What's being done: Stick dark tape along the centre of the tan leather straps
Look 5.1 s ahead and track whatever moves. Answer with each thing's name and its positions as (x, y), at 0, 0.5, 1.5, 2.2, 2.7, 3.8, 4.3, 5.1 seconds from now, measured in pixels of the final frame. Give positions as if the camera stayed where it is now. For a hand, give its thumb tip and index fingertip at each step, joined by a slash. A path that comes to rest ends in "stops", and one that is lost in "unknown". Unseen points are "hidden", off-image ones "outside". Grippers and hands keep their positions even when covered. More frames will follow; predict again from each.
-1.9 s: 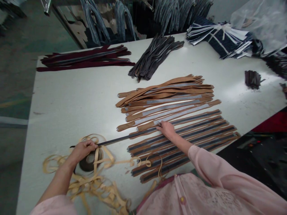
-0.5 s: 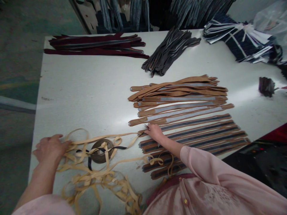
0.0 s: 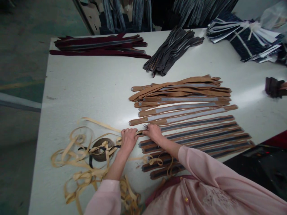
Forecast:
small metal snips: (146, 127) (146, 128) (145, 129) (206, 118) (206, 117) (253, 114) (231, 107) (234, 102)
tangled yellow backing paper: (90, 173) (90, 173) (90, 173) (90, 173) (90, 173) (150, 134) (154, 125) (154, 123)
tan leather strap: (184, 116) (184, 116) (184, 116) (184, 116) (191, 119) (200, 117) (193, 112) (196, 113)
left hand: (139, 136)/(138, 132) (130, 138)/(130, 140) (136, 140)/(136, 140) (167, 131)/(166, 132) (165, 127)/(162, 128) (200, 125)/(194, 127) (182, 117)/(179, 119) (178, 117)/(174, 118)
right hand: (144, 132)/(149, 130) (145, 133)/(148, 128) (145, 131)/(144, 129) (210, 121)/(205, 118) (209, 120)/(203, 118) (248, 114)/(245, 117) (232, 108)/(229, 110) (232, 106)/(232, 105)

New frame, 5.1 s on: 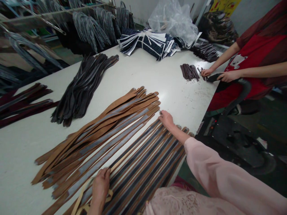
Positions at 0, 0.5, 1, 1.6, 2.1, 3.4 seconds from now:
small metal snips: (160, 112) (151, 125) (151, 126) (151, 124) (151, 125) (147, 130)
tangled yellow backing paper: (85, 197) outside outside (85, 207) (85, 207) outside
tan leather strap: (128, 149) (120, 161) (121, 161) (120, 160) (120, 163) (125, 157)
left hand: (109, 169)/(110, 170) (82, 204)/(84, 202) outside/(56, 205) (145, 137)/(145, 135) (144, 138)/(143, 139) (93, 190)/(93, 190)
right hand: (160, 117)/(160, 115) (150, 130)/(153, 128) (149, 132)/(153, 128) (149, 131)/(153, 127) (148, 131)/(153, 127) (147, 133)/(148, 131)

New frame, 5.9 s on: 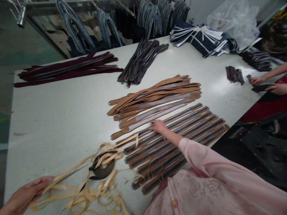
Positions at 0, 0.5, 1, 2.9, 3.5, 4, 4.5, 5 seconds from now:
small metal snips: (152, 124) (151, 124) (152, 123) hidden (147, 128) (145, 128) (133, 135) (132, 136)
tan leather strap: (161, 123) (162, 123) (162, 123) (159, 121) (168, 116) stops
right hand: (150, 129)/(153, 126) (149, 130)/(153, 126) (150, 130)/(153, 127) (168, 117)/(164, 113) (146, 133)/(149, 131) (144, 135)/(148, 131) (134, 141)/(136, 137) (132, 141)/(134, 136)

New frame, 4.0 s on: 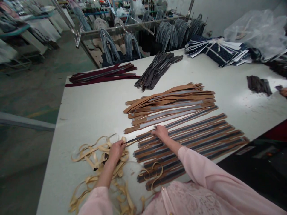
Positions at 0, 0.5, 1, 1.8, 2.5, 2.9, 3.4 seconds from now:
small metal snips: (155, 127) (143, 132) (142, 132) (140, 140) (179, 116) hidden hidden
tan leather strap: (177, 123) (178, 123) (179, 122) (180, 122) (173, 122) (166, 127) (166, 127)
tan leather strap: (170, 118) (170, 118) (170, 118) (170, 118) (170, 118) (171, 114) (181, 115)
left hand: (125, 145)/(124, 147) (120, 149)/(120, 152) (119, 145)/(117, 150) (119, 145)/(119, 150) (150, 135)/(150, 137) (152, 126)/(151, 128) (159, 124)/(158, 128)
right hand: (153, 133)/(157, 131) (143, 137)/(146, 135) (142, 136)/(144, 133) (142, 144)/(142, 140) (182, 120)/(179, 119) (202, 113)/(196, 111) (211, 110)/(204, 109)

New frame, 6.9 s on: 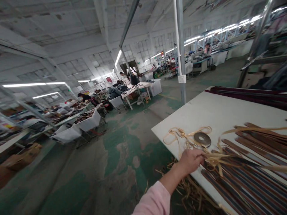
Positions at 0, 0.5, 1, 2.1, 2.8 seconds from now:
tangled yellow backing paper: (209, 156) (205, 146) (207, 151) (186, 156) (189, 138)
left hand: (200, 157)/(208, 156) (202, 144)/(206, 147) (209, 161)/(212, 164) (175, 156)/(175, 158) (192, 171)/(200, 169)

